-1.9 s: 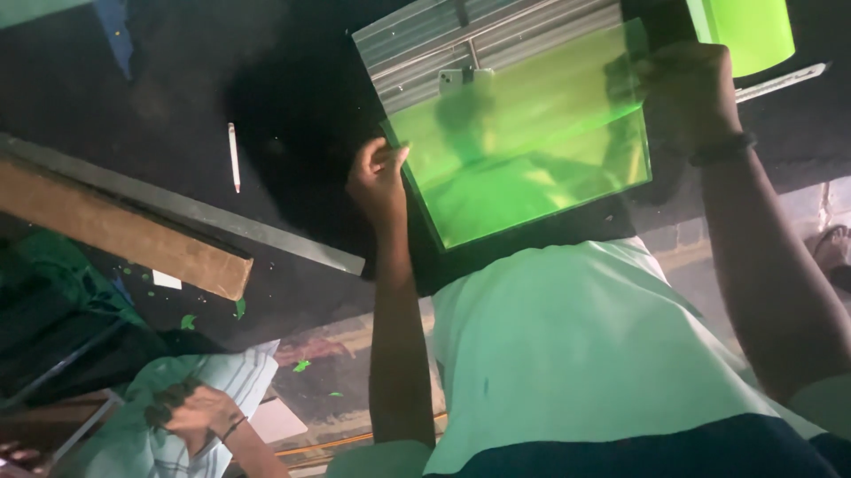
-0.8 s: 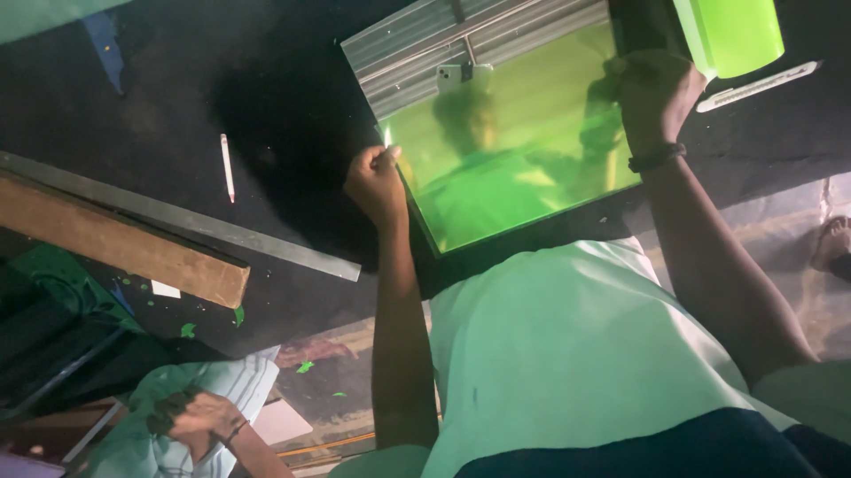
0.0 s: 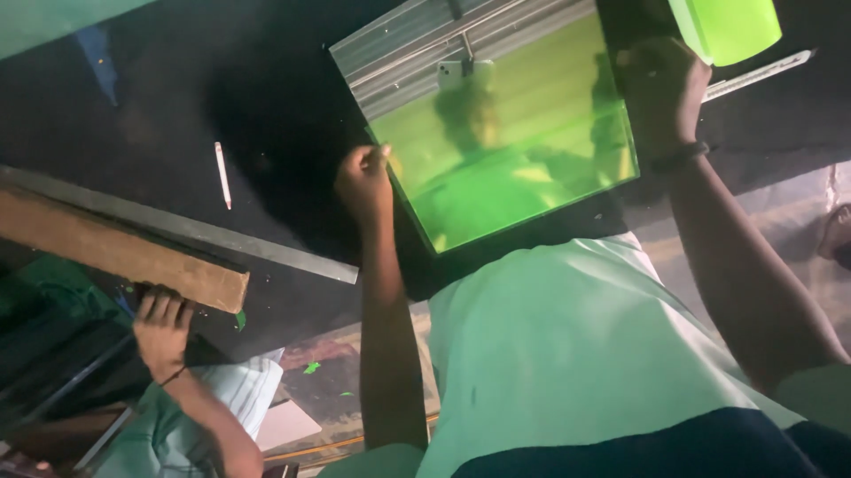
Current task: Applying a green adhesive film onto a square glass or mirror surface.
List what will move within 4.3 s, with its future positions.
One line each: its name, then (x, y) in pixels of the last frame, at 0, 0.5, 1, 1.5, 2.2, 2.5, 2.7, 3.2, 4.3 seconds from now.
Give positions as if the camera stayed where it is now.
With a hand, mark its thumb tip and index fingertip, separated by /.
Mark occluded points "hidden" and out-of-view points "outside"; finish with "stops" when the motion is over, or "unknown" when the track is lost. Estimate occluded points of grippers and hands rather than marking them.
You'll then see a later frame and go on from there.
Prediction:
translucent green film strip: (495, 106) (482, 98) (482, 98) (482, 98) (482, 98) (482, 98) (482, 98) (497, 64) (504, 75)
left hand: (385, 146)/(380, 154) (365, 167)/(360, 158) (409, 174)/(393, 147) (293, 271)/(255, 273) (393, 207)/(370, 188) (439, 170)/(418, 137) (439, 178)/(415, 148) (408, 148)/(403, 158) (414, 150)/(412, 159)
right hand: (638, 66)/(638, 59) (633, 55)/(625, 43) (475, 176)/(459, 152) (419, 166)/(406, 161) (582, 138)/(582, 110) (440, 204)/(424, 147) (463, 183)/(451, 143) (633, 52)/(626, 42) (608, 67)/(616, 65)

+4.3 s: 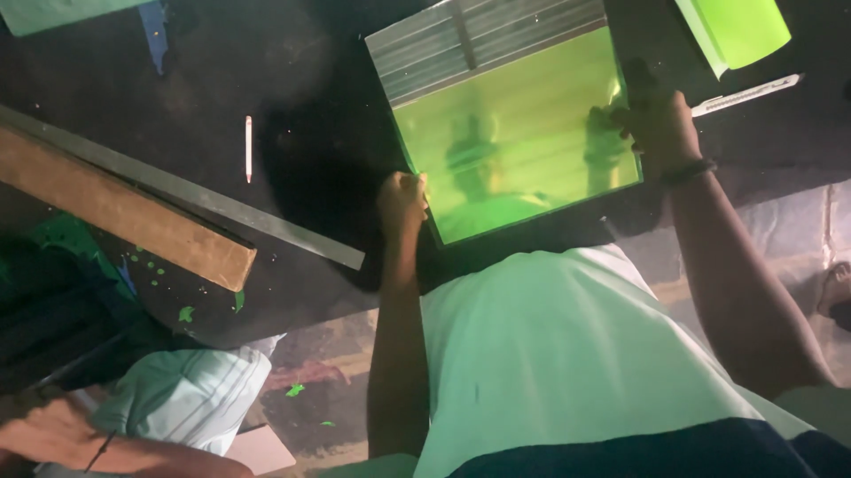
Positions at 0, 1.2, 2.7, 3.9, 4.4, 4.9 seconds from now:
left hand: (423, 174)/(420, 183) (424, 182)/(423, 185) (422, 184)/(413, 185) (456, 123)/(453, 90) (495, 128)/(465, 82) (465, 137)/(453, 103)
right hand: (614, 115)/(621, 114) (633, 119)/(637, 113) (626, 117)/(630, 118) (515, 124)/(505, 88) (492, 145)/(501, 76) (476, 157)/(478, 95)

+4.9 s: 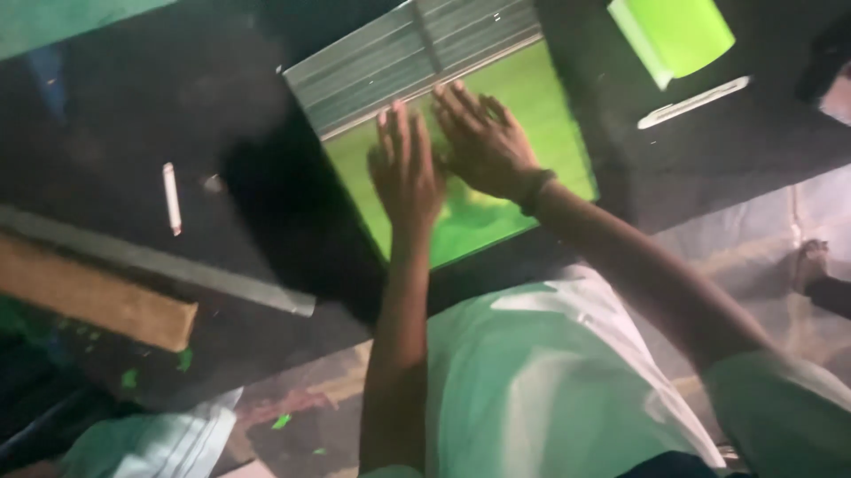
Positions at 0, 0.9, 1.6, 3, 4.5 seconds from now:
green film sheet with white backing: (673, 32) (673, 32) (638, 96) (398, 57) (393, 27)
left hand: (429, 145)/(412, 112) (414, 154)/(374, 118) (556, 128)/(551, 117) (347, 121)/(325, 98) (383, 97)/(344, 64)
right hand: (441, 165)/(437, 103) (571, 122)/(585, 80) (647, 135)/(636, 88) (487, 25)/(499, 7) (491, 43)/outside

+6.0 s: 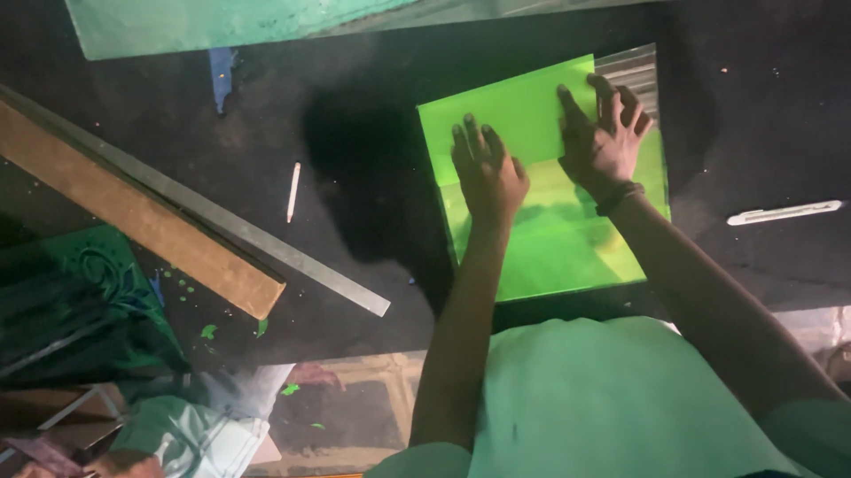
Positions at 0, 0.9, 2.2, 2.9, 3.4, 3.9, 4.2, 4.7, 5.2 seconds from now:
green film sheet with white backing: (513, 119) (494, 112) (565, 336) (698, 385) (637, 384) (577, 423) (550, 399) (584, 364) (575, 373)
left hand: (509, 144)/(487, 121) (442, 132)/(392, 119) (614, 413)/(592, 367) (591, 464)/(591, 386) outside (455, 369)/(447, 354) (485, 331)/(480, 318) (531, 414)/(530, 377) (509, 397)/(490, 379)
right hand: (569, 129)/(562, 97) (623, 105)/(618, 87) (620, 331)/(616, 284) (619, 449)/(625, 425) (659, 470)/(649, 461) (668, 460)/(655, 438) outside/(622, 429) (635, 380)/(617, 355) (642, 386)/(625, 360)

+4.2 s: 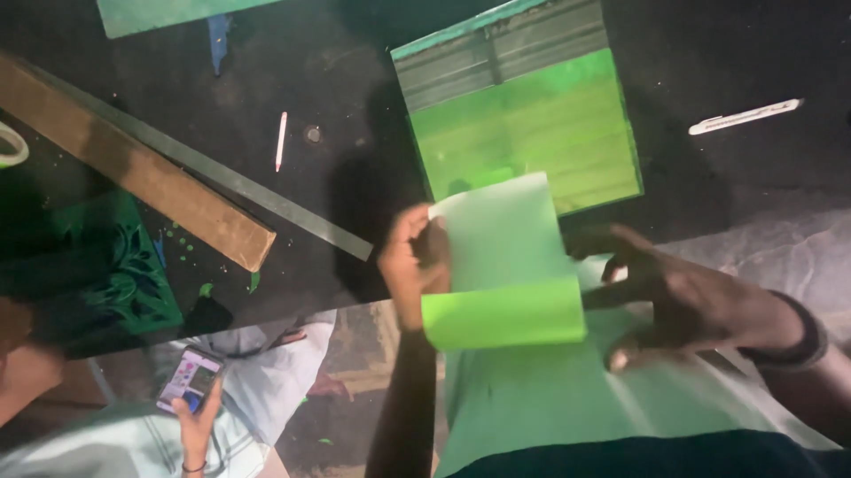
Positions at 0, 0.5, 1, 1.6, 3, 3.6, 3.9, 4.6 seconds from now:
green film sheet with white backing: (500, 266) (532, 233) (520, 236) (533, 207) (676, 218) (662, 218) (610, 202) (625, 208)
left hand: (438, 219)/(431, 206) (482, 282)/(476, 242) (450, 250)/(430, 235) (484, 284)/(491, 258) (611, 313)/(643, 296) (620, 333)/(662, 322) (627, 323)/(669, 312) (627, 334)/(661, 315)
right hand: (618, 364)/(569, 278) (591, 252)/(569, 228) (597, 255)/(578, 233) (544, 188)/(544, 160) (644, 327)/(640, 298) (646, 334)/(639, 307) (660, 339)/(646, 302) (658, 339)/(642, 308)

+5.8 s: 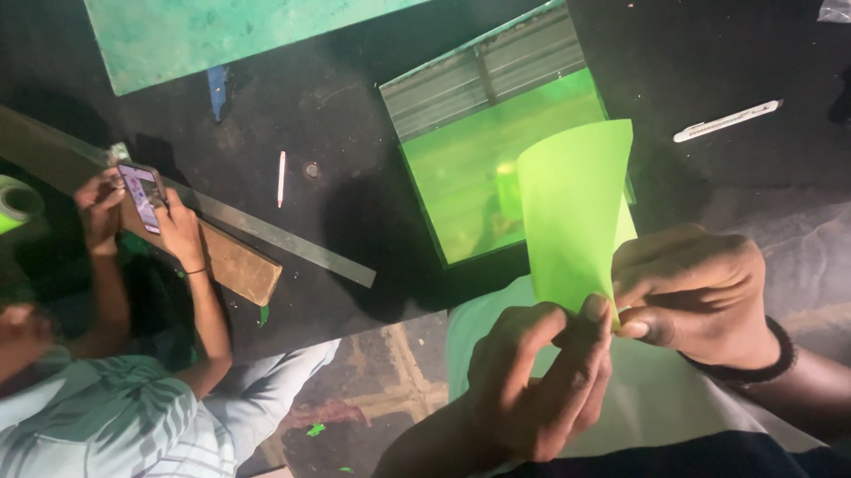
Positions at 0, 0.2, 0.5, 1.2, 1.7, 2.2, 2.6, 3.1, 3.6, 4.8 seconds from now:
green film sheet with white backing: (576, 212) (577, 213) (577, 213) (578, 214) (579, 214) (573, 209) (550, 205) (503, 271) (481, 269) (480, 270)
left hand: (594, 327)/(610, 301) (591, 327)/(607, 302) (595, 331)/(608, 298) (592, 329)/(604, 299) (594, 325)/(603, 297) (592, 320)/(602, 292) (608, 326)/(602, 301) (643, 372)/(628, 331) (639, 353)/(635, 334) (625, 342)/(629, 316)
right hand: (629, 330)/(621, 304) (628, 332)/(619, 304) (624, 331)/(618, 306) (620, 326)/(616, 306) (616, 322)/(614, 304) (619, 329)/(617, 300) (620, 306)/(616, 296) (647, 352)/(632, 329) (646, 357)/(630, 336) (637, 347)/(614, 332)

